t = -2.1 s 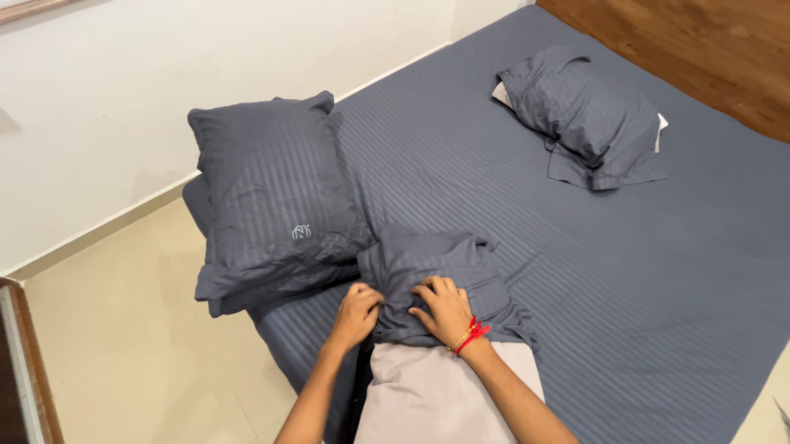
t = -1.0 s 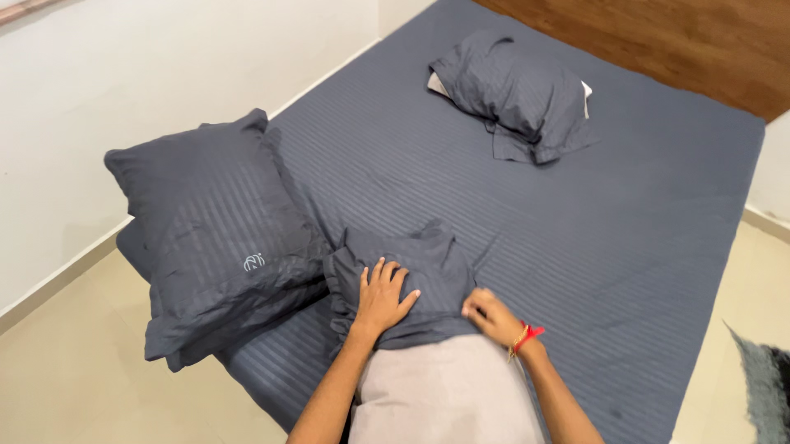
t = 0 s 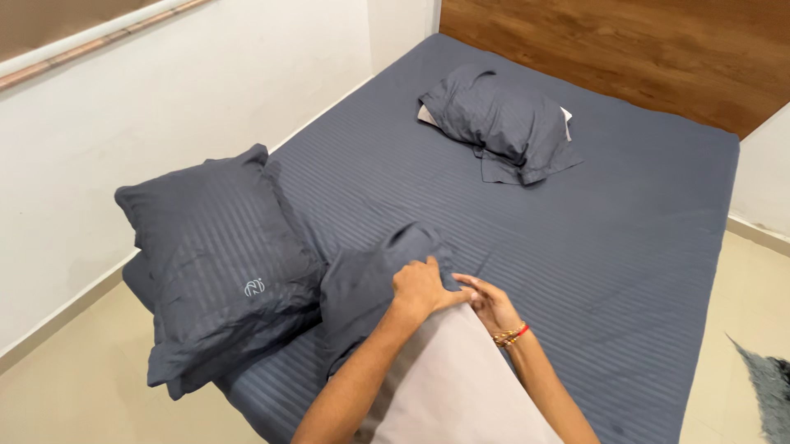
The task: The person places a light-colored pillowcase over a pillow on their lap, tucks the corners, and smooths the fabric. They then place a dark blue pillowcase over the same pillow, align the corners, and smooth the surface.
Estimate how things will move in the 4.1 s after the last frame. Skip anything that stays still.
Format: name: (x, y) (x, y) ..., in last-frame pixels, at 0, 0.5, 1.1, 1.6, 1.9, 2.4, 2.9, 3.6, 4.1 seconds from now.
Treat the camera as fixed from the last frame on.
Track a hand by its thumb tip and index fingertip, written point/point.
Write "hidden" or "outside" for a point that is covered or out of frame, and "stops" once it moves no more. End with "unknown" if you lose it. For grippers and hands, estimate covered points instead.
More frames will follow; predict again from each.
light beige pillow: (451, 376) (402, 359) (432, 333) (432, 354) (437, 359) (442, 367) (444, 364) (435, 386) (428, 387)
dark blue striped pillowcase: (377, 290) (374, 260) (408, 227) (416, 252) (416, 252) (408, 261) (407, 257) (407, 284) (416, 279)
left hand: (472, 298)/(426, 268) (391, 268)/(385, 254) (354, 287)/(356, 286) (377, 294)/(365, 272) (383, 289)/(379, 295) (425, 318)/(422, 294) (444, 306)/(430, 284) (360, 370)/(365, 360) (386, 309)/(380, 293)
right hand: (473, 286)/(454, 280) (427, 306)/(419, 297) (489, 268)/(489, 261) (506, 298)/(500, 293) (477, 300)/(485, 301) (505, 302)/(505, 312) (487, 310)/(484, 310) (453, 315)/(456, 294) (429, 305)/(431, 312)

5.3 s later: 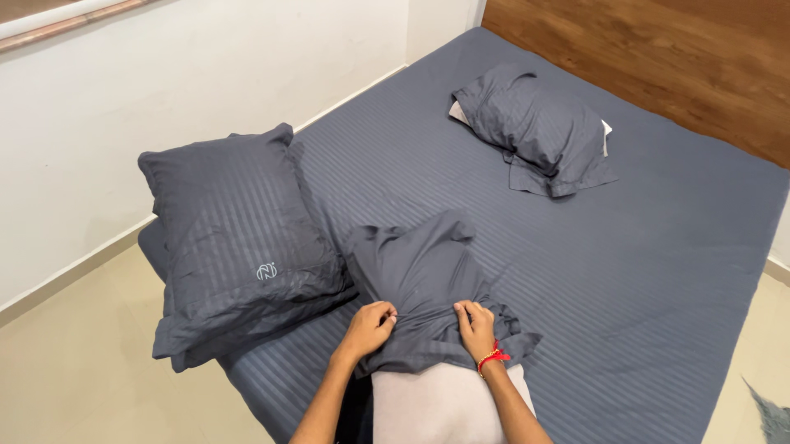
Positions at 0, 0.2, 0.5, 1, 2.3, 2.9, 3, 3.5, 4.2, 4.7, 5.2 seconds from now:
light beige pillow: (434, 402) (432, 408) (433, 401) (435, 401) (455, 398) (453, 402) (452, 400) (454, 404) (447, 406) (433, 405) (429, 403)
dark blue striped pillowcase: (426, 294) (429, 301) (425, 295) (425, 293) (431, 303) (432, 306) (433, 304) (434, 305) (435, 306) (427, 313) (420, 309)
left hand: (393, 318)/(392, 315) (397, 313)/(393, 312) (408, 317)/(398, 306) (413, 309)/(411, 309) (429, 307)/(420, 290) (421, 307)/(416, 299) (419, 305)/(417, 301) (420, 307)/(419, 305) (430, 320)/(427, 318) (381, 302)/(380, 300) (373, 304)/(371, 295)
right hand: (457, 305)/(457, 309) (443, 322)/(446, 329) (432, 312)/(435, 309) (431, 301)/(432, 299) (484, 298)/(486, 301) (491, 325)/(495, 316) (488, 313)/(492, 312) (499, 317)/(501, 320) (468, 305)/(469, 303) (423, 306)/(424, 290) (416, 303)/(414, 290)

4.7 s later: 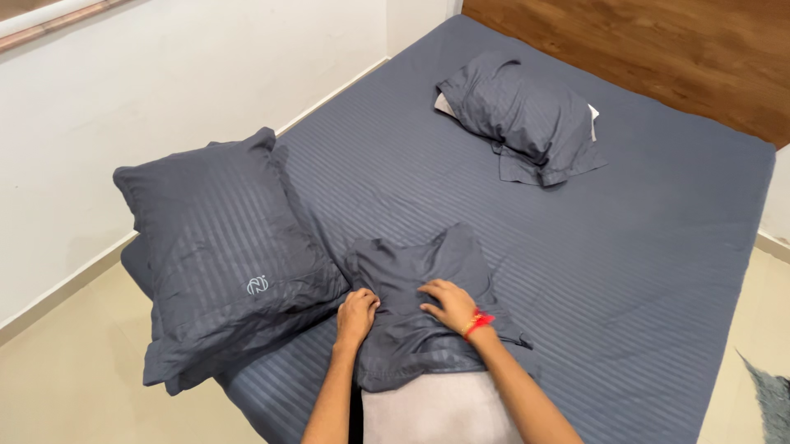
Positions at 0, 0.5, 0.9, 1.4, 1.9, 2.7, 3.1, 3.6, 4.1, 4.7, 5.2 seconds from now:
light beige pillow: (437, 406) (433, 404) (439, 404) (437, 406) (436, 407) (437, 408) (452, 407) (460, 402) (461, 401) (456, 401) (508, 403)
dark blue striped pillowcase: (426, 312) (419, 308) (424, 307) (424, 309) (424, 310) (427, 312) (427, 313) (434, 311) (435, 311) (438, 312) (446, 310)
left hand: (379, 304)/(378, 301) (370, 305)/(368, 297) (374, 322)/(373, 320) (379, 312)/(379, 310) (381, 302)/(379, 299) (379, 317)/(378, 313) (436, 296)/(422, 279) (436, 301)/(421, 283) (433, 301)/(420, 283) (419, 262)/(413, 260) (438, 251)/(430, 246)
right hand: (422, 306)/(422, 290) (415, 303)/(412, 290) (424, 295)/(424, 294) (424, 297)/(427, 291) (421, 303)/(426, 304) (426, 296)/(432, 297) (454, 293)/(456, 269) (483, 295)/(483, 293) (495, 303)/(492, 303) (493, 290)/(492, 294) (498, 290)/(501, 295)

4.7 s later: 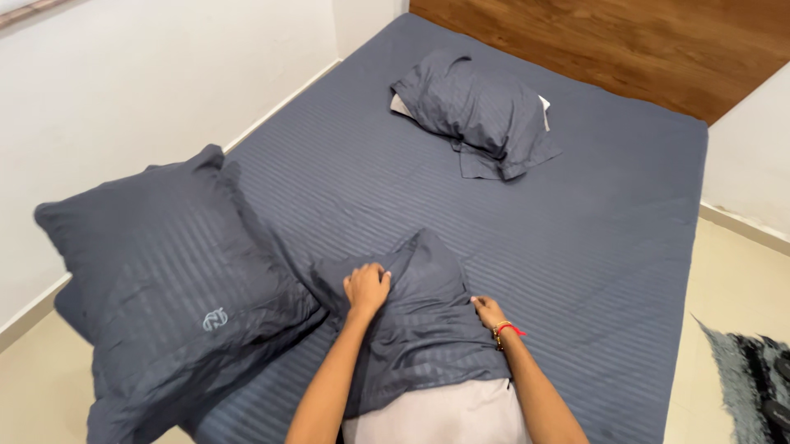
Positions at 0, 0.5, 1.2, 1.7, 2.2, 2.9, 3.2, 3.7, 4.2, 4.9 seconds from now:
light beige pillow: (442, 413) (494, 406) (474, 407) (474, 403) (448, 422) (418, 424) (431, 428) (423, 438) stops
dark blue striped pillowcase: (413, 323) (421, 320) (415, 323) (421, 321) (400, 333) (392, 328) (404, 327) (394, 334) stops
left hand: (387, 276)/(381, 274) (406, 260)/(398, 255) (398, 255)/(389, 249) (412, 267)/(401, 252) (417, 317)/(411, 318) (333, 330)/(331, 330) (355, 347)/(354, 347) (351, 334)/(351, 334) (347, 348)/(345, 344) (343, 347)/(342, 350)
right hand: (466, 292)/(466, 296) (471, 291)/(474, 296) (448, 296)/(451, 289) (479, 316)/(479, 307) (471, 335)/(482, 347) (460, 325)/(459, 323) (461, 323)/(463, 311) (418, 343)/(424, 334) (384, 359)/(391, 354) (378, 367)/(387, 356)

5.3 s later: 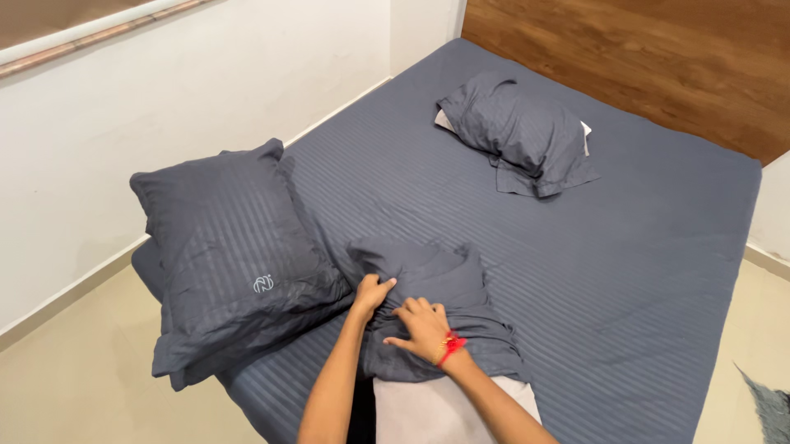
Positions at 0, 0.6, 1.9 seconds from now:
left hand: (394, 279)/(384, 285) (388, 269)/(374, 262) (419, 327)/(415, 323)
right hand: (390, 339)/(399, 318) (380, 348)/(378, 338) (484, 340)/(486, 341)

